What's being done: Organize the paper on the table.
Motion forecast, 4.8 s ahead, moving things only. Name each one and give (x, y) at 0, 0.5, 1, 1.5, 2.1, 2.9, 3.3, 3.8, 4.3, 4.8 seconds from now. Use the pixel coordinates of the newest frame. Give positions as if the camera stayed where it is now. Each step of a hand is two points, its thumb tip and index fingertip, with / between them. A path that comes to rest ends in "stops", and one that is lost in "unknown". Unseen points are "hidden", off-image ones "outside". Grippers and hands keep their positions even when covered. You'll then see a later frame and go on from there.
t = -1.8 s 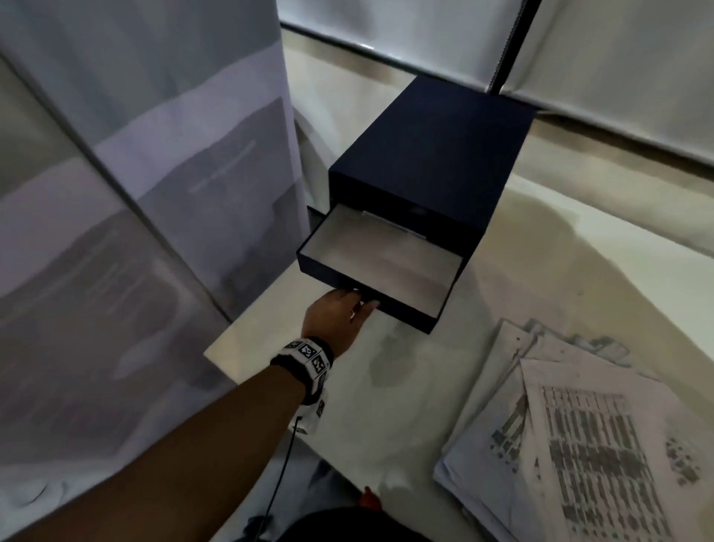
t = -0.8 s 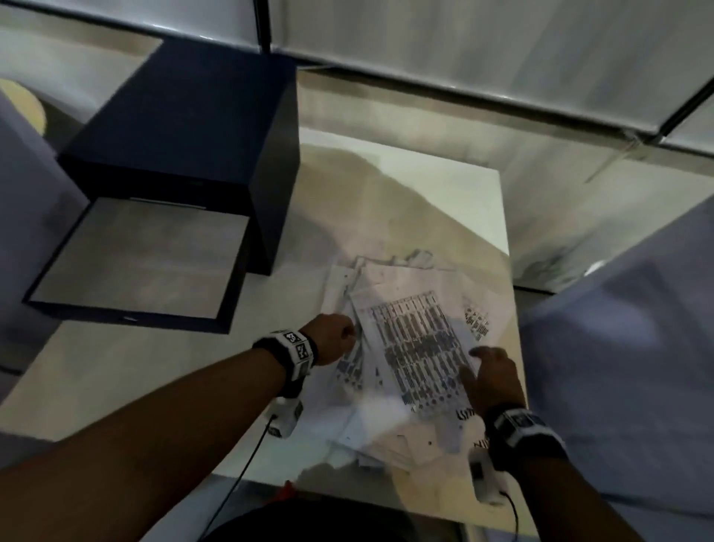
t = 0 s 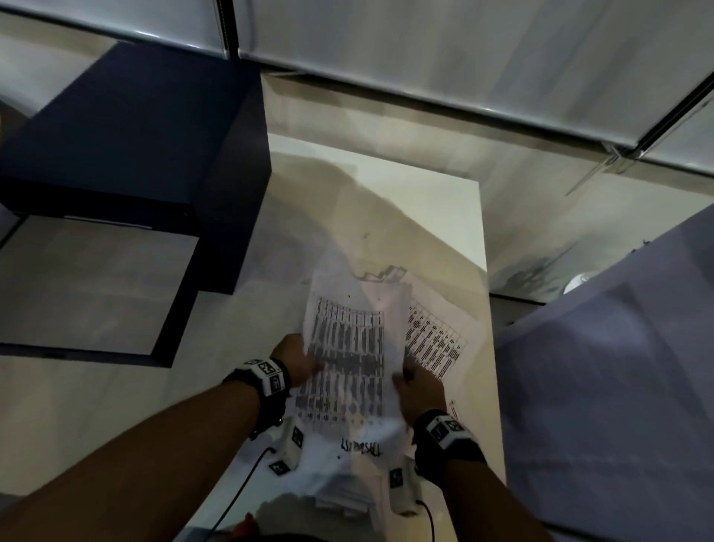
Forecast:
stack of printed paper sheets: (353, 364) (305, 298) (298, 293) (320, 350) (334, 334) (314, 315) (355, 327) (303, 320) (295, 315) (317, 351)
left hand: (323, 360)/(316, 358) (266, 288)/(264, 281) (255, 285)/(254, 277) (293, 328)/(288, 338) (302, 330)/(299, 316) (277, 314)/(275, 303) (290, 321)/(282, 329) (273, 304)/(267, 289) (259, 303)/(248, 291) (301, 329)/(300, 332)
right hand: (397, 372)/(397, 362) (390, 361)/(457, 354) (368, 365)/(390, 359) (484, 236)/(509, 241) (386, 354)/(425, 343) (449, 303)/(468, 307) (389, 331)/(406, 331) (397, 375)/(448, 361) (418, 346)/(423, 360) (465, 254)/(477, 269)

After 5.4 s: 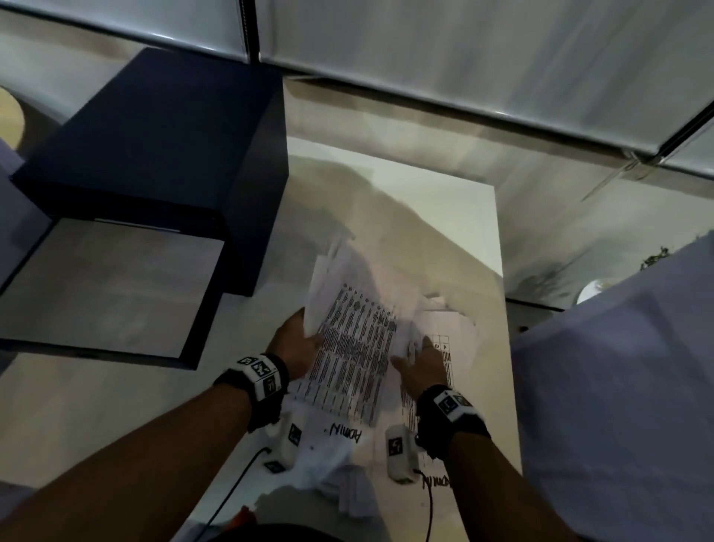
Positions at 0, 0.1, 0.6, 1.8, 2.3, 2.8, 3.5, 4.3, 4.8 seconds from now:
stack of printed paper sheets: (353, 351) (363, 314) (381, 288) (331, 330) (329, 332) (324, 329) (367, 319) (320, 284) (312, 281)
left hand: (321, 335)/(318, 312) (327, 313)/(328, 292) (346, 303)/(343, 296) (304, 319)/(292, 315) (300, 322)/(289, 319) (294, 319)/(281, 319) (301, 326)/(290, 326) (280, 272)/(274, 258) (275, 270)/(268, 256)
right hand: (388, 356)/(423, 337) (399, 336)/(437, 316) (403, 342)/(417, 321) (466, 348)/(486, 351) (469, 381)/(490, 380) (426, 398)/(469, 382) (438, 316)/(445, 323) (406, 367)/(467, 361) (376, 361)/(410, 350)

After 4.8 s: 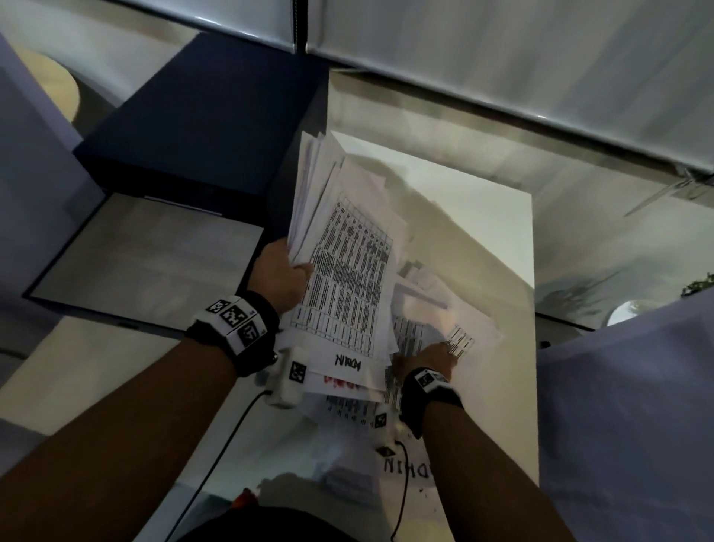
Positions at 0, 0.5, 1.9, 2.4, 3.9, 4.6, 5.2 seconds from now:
stack of printed paper sheets: (345, 275) (335, 273) (351, 322) (331, 304) (394, 321) (409, 244) (408, 249)
left hand: (310, 261)/(304, 246) (300, 263)/(293, 251) (321, 304)/(316, 289) (300, 288)/(287, 271) (327, 323)/(318, 325) (359, 264)/(358, 246) (349, 269)/(353, 267)
right hand: (398, 361)/(433, 353) (396, 365)/(422, 358) (428, 364)/(489, 376) (456, 336)/(465, 329) (450, 310)/(468, 305) (437, 281)/(454, 264) (417, 358)/(455, 342)

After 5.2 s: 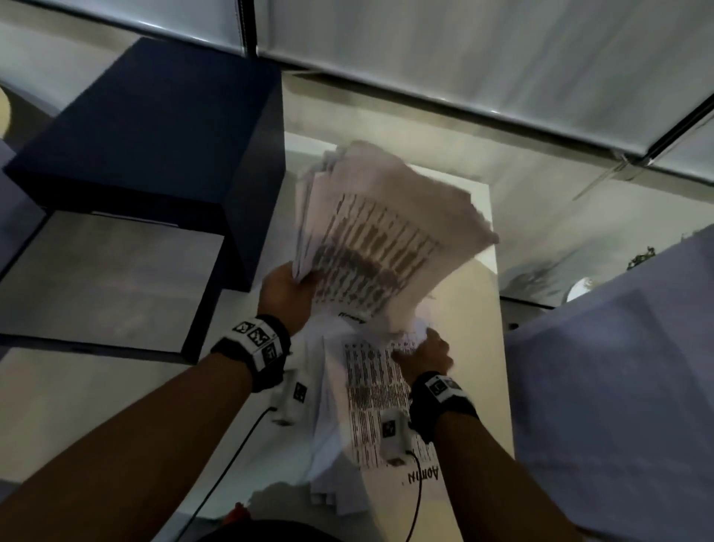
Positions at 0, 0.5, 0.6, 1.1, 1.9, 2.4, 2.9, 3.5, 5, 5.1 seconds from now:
stack of printed paper sheets: (373, 246) (326, 223) (326, 229) (332, 318) (343, 331) (372, 236) (375, 273) (333, 256) (352, 347) (349, 345)
left hand: (316, 270)/(320, 268) (286, 245)/(287, 253) (286, 250)/(287, 255) (304, 322)/(293, 325) (314, 331)/(301, 322) (316, 274)/(314, 254) (328, 288)/(325, 279) (290, 257)/(282, 273) (290, 328)/(290, 337) (300, 321)/(292, 333)
right hand: (392, 352)/(427, 332) (409, 369)/(435, 364) (427, 357)/(435, 358) (498, 272)/(495, 261) (387, 329)/(392, 316) (394, 274)/(408, 260) (404, 351)/(441, 335) (402, 379)/(450, 345) (416, 347)/(430, 330) (407, 345)/(416, 330)

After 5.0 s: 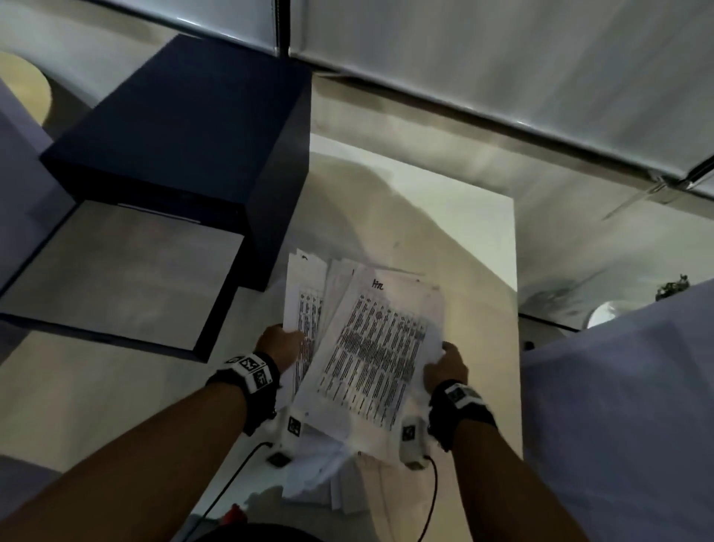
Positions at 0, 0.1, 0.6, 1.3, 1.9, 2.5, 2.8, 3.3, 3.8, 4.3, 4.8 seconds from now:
stack of printed paper sheets: (363, 355) (359, 354) (347, 291) (324, 249) (334, 306) (364, 358) (358, 356) (358, 354) (362, 349) (363, 345) (432, 235)
left hand: (301, 331)/(301, 340) (312, 325)/(303, 336) (312, 283)/(306, 260) (286, 247)/(281, 230) (299, 298)/(288, 277) (301, 333)/(282, 336) (318, 332)/(283, 329) (325, 340)/(288, 327) (328, 332)/(303, 304) (320, 334)/(310, 321) (345, 248)/(343, 228)
right hand: (428, 361)/(444, 345) (418, 358)/(429, 344) (388, 389)/(435, 368) (395, 386)/(408, 381) (500, 286)/(518, 292) (411, 351)/(434, 340) (402, 359)/(426, 343) (406, 382)/(422, 365) (414, 359)/(425, 331) (406, 358)/(427, 327) (453, 283)/(473, 277)

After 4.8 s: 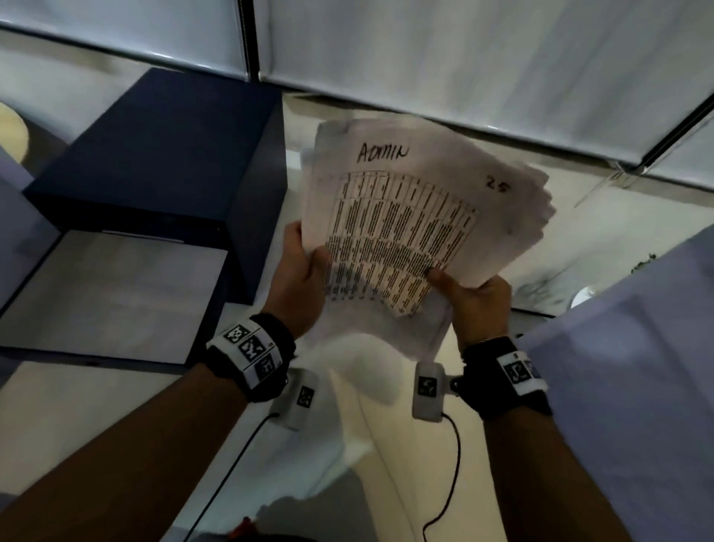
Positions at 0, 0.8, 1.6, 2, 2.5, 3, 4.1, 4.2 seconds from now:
stack of printed paper sheets: (402, 232) (363, 292) (389, 306) (390, 312) (382, 314) (383, 310) (376, 296) (379, 297)
left hand: (322, 252)/(319, 234) (333, 282)/(316, 253) (338, 255)/(341, 245) (366, 286)/(337, 246) (350, 276)/(348, 254) (353, 276)/(348, 253) (321, 211)/(315, 209) (337, 209)/(321, 208)
right hand: (427, 276)/(444, 268) (434, 253)/(456, 252) (441, 291)/(456, 286) (461, 265)/(469, 274) (481, 273)/(483, 270) (477, 270)/(496, 264) (461, 262)/(470, 260) (460, 260)/(466, 261)

